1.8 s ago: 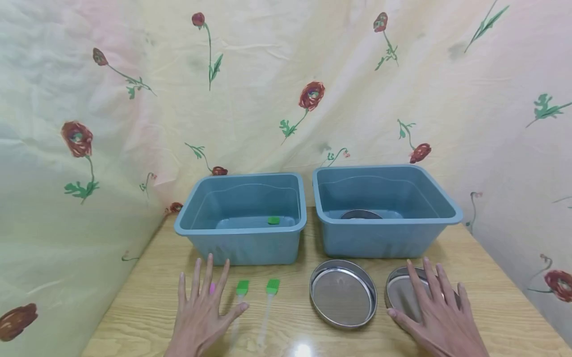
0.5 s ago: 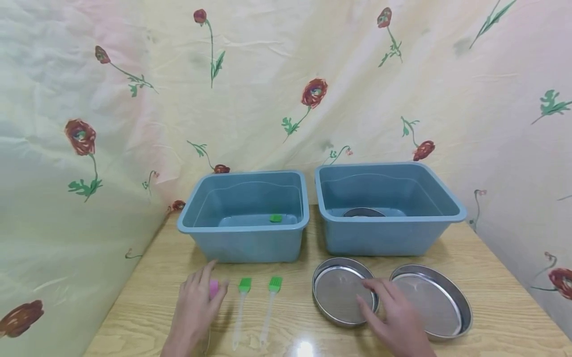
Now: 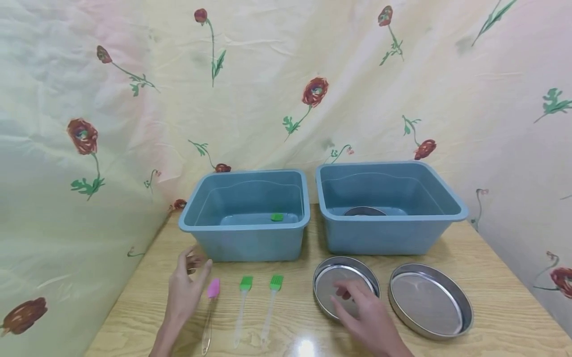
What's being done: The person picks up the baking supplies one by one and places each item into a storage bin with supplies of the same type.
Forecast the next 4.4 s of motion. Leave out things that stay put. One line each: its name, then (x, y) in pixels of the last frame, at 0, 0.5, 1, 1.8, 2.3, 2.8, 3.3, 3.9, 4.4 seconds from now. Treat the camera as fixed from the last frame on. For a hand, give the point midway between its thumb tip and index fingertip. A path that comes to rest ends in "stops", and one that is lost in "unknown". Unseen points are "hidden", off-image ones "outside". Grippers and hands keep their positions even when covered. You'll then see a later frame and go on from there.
left hand: (213, 253) (197, 240) (192, 229) (191, 222) stops
right hand: (342, 294) (318, 301) (306, 302) (297, 297) (294, 291) (289, 290) stops

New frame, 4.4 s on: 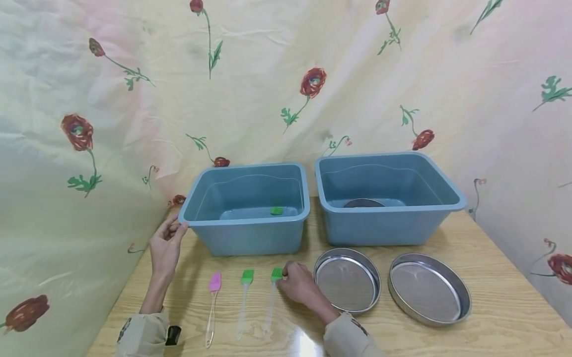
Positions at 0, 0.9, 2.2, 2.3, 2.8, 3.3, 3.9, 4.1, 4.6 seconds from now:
green silicone pastry brush with clear handle: (272, 299) (270, 299) (271, 295) (271, 294) (269, 294) (267, 292) (268, 283) (270, 279) (274, 264)
right hand: (291, 280) (289, 283) (279, 271) (279, 269) (278, 268) (277, 264) (279, 254) (281, 249) (286, 236)

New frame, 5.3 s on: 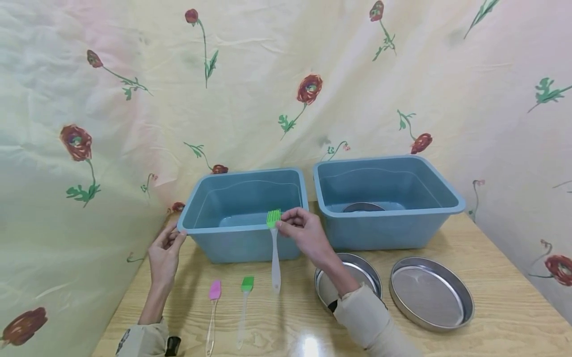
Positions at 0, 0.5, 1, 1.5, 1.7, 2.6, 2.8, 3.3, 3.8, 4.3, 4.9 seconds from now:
green silicone pastry brush with clear handle: (275, 250) (275, 236) (276, 225) (277, 219) (276, 217) (275, 208) (274, 206) (273, 201) (277, 217) stops
right hand: (288, 223) (289, 211) (293, 200) (293, 195) (294, 193) (295, 187) (294, 185) (295, 181) (295, 174) (293, 176) (291, 185)

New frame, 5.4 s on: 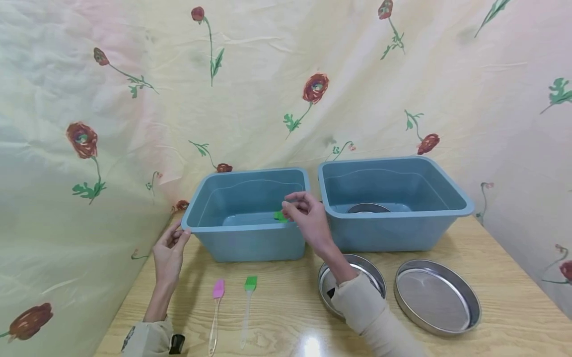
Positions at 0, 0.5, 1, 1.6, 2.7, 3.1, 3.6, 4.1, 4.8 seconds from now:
right hand: (294, 201) (294, 223) (289, 247) (287, 258) (279, 269) (274, 274) (271, 278) (269, 282) (266, 286)

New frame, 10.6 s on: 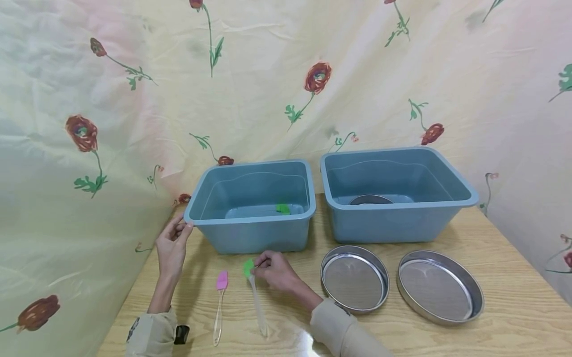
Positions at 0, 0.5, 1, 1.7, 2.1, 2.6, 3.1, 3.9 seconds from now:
green silicone pastry brush with clear handle: (256, 297) (259, 295) (260, 294) (263, 289) (267, 286) (269, 280) (273, 275) (275, 268)
right hand: (262, 270) (265, 269) (267, 266) (271, 262) (275, 256) (280, 251) (284, 246) (287, 238)

